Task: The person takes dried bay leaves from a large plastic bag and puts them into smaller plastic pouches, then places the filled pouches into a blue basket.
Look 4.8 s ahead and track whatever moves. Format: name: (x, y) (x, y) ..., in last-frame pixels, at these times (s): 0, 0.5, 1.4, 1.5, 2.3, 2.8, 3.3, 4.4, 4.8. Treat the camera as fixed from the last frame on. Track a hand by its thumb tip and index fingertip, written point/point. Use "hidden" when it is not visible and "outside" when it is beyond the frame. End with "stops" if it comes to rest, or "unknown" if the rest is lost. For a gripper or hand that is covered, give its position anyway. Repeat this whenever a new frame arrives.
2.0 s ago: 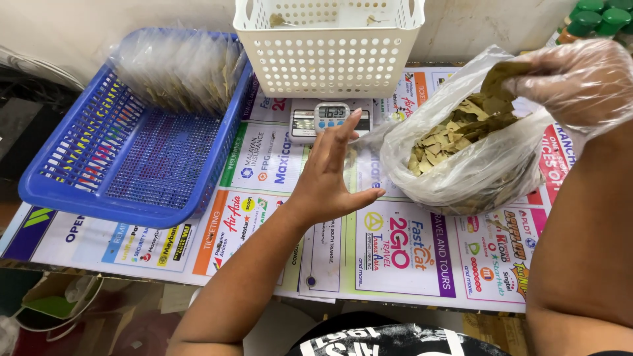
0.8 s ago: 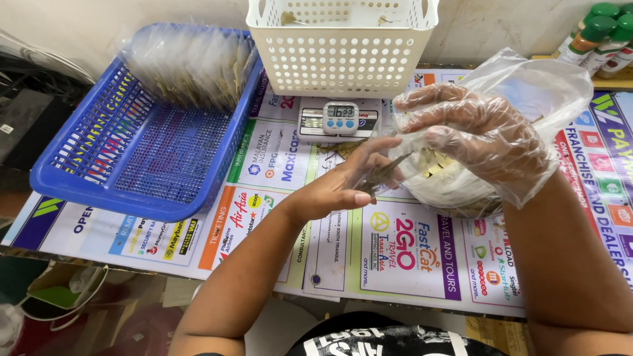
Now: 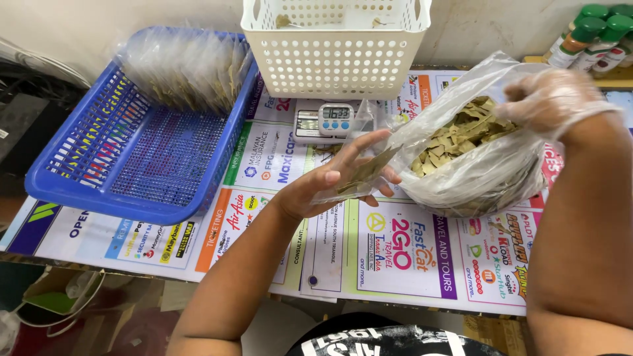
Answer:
small clear plastic pouch: (360, 170) (358, 171) (368, 186) (370, 184) (368, 178) (367, 179) (366, 181) (371, 189) (375, 189)
small bunch of dried bay leaves: (368, 170) (363, 169) (379, 186) (380, 186) hidden hidden hidden hidden hidden
dried bay leaf: hidden hidden (408, 138) (388, 153) hidden hidden hidden hidden hidden
bunch of dried bay leaves: hidden hidden hidden hidden (466, 124) (489, 95) (531, 76) (406, 155) (398, 163)
left hand: (337, 181)/(386, 136) (335, 177)/(384, 134) (346, 187)/(398, 154) (347, 189)/(401, 152) (341, 186)/(397, 151) (340, 185)/(396, 150) (340, 184)/(396, 152) (351, 184)/(401, 174) (348, 183)/(407, 174)
right hand: (495, 114)/(505, 95) (475, 117)/(472, 108) (423, 143)/(423, 128) (404, 148)/(399, 133) (463, 154)/(451, 129) (478, 105)/(483, 89) (528, 77)/(542, 56) (410, 160)/(402, 130) (410, 150)/(417, 129)

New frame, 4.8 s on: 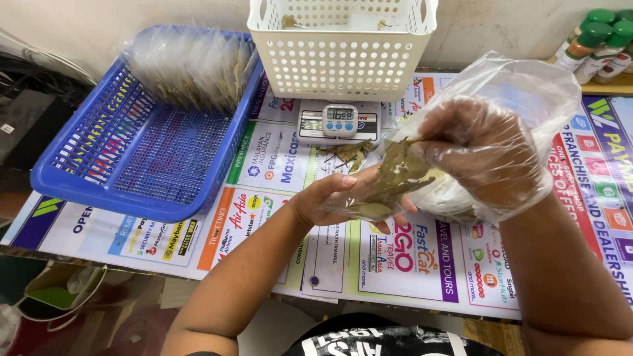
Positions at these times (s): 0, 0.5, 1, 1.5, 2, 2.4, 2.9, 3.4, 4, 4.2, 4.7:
small clear plastic pouch: (380, 190) (373, 190) (375, 189) (370, 189) (368, 193) (380, 164) (381, 157) (389, 164) (386, 161) (389, 154) (374, 168)
bunch of dried bay leaves: (404, 165) (387, 182) (384, 183) (378, 181) hidden hidden hidden hidden hidden hidden hidden
left hand: (353, 184)/(412, 176) (349, 183)/(407, 168) (349, 189)/(407, 173) (344, 185)/(405, 163) (344, 187)/(404, 178) (313, 160)/(392, 140) (368, 162)/(388, 158) (366, 157)/(390, 149) (368, 167)/(390, 160) (367, 166)/(391, 160) (374, 165)/(388, 158)
right hand: (415, 152)/(424, 131) (418, 165)/(400, 134) (431, 136)/(421, 111) (413, 152)/(410, 124) (406, 190)/(387, 170) (446, 122)/(454, 121) (447, 139)/(426, 135) (410, 166)/(410, 163) (408, 142)/(409, 144) (430, 122)/(437, 127) (388, 154)/(384, 146)

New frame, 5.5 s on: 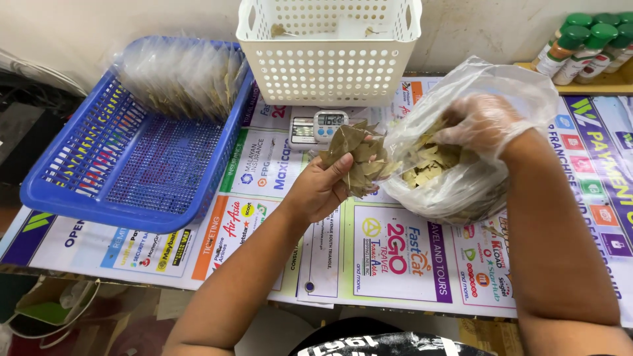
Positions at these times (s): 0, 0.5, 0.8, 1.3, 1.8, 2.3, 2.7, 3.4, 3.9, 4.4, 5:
small clear plastic pouch: (358, 158) (365, 158) (368, 160) (372, 161) (371, 169) (378, 169) (374, 166) (367, 156) (368, 158) (368, 160) (356, 155)
bunch of broad dried bay leaves: (441, 129) (487, 101) (464, 113) (392, 147) (377, 162) hidden hidden hidden hidden hidden hidden
left hand: (349, 157)/(368, 140) (361, 177)/(376, 152) (363, 181)/(375, 155) (367, 182)/(378, 178) (368, 172)/(378, 156) (366, 188)/(378, 147) (365, 188)/(374, 147) (359, 166)/(369, 155) (342, 147)/(361, 144) (346, 158)/(360, 153) (335, 148)/(351, 137)
right hand: (434, 140)/(435, 134) (503, 101)/(508, 99) (488, 108)/(485, 101) (409, 145)/(409, 107) (397, 167)/(393, 155) (405, 178)/(393, 140) (405, 148)/(395, 147) (398, 165)/(406, 160) (392, 170)/(396, 162) (394, 175)/(390, 166) (400, 183)/(387, 171)

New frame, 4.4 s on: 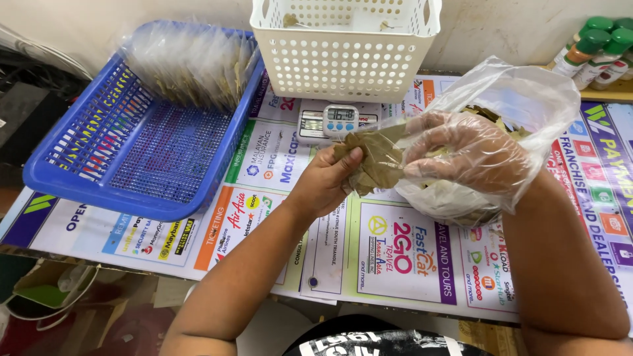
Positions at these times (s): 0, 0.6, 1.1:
small clear plastic pouch: (382, 156) (370, 151) (381, 153)
left hand: (359, 153)/(374, 149) (349, 143)/(366, 133) (358, 155)/(374, 137)
right hand: (409, 174)/(404, 163) (417, 181)/(404, 169) (428, 153)/(433, 153)

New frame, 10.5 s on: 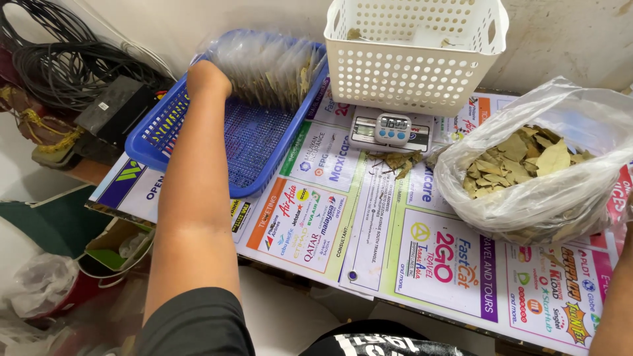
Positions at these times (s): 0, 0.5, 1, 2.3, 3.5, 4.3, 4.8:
small clear plastic pouch: hidden hidden hidden hidden (467, 213) (450, 236) (452, 231)
left hand: (220, 84)/(215, 78) (235, 74)/(234, 66) (232, 82)/(233, 80) (445, 0)/(446, 4) (445, 185)/(444, 196) (455, 199)/(464, 168) (456, 191)/(451, 195)

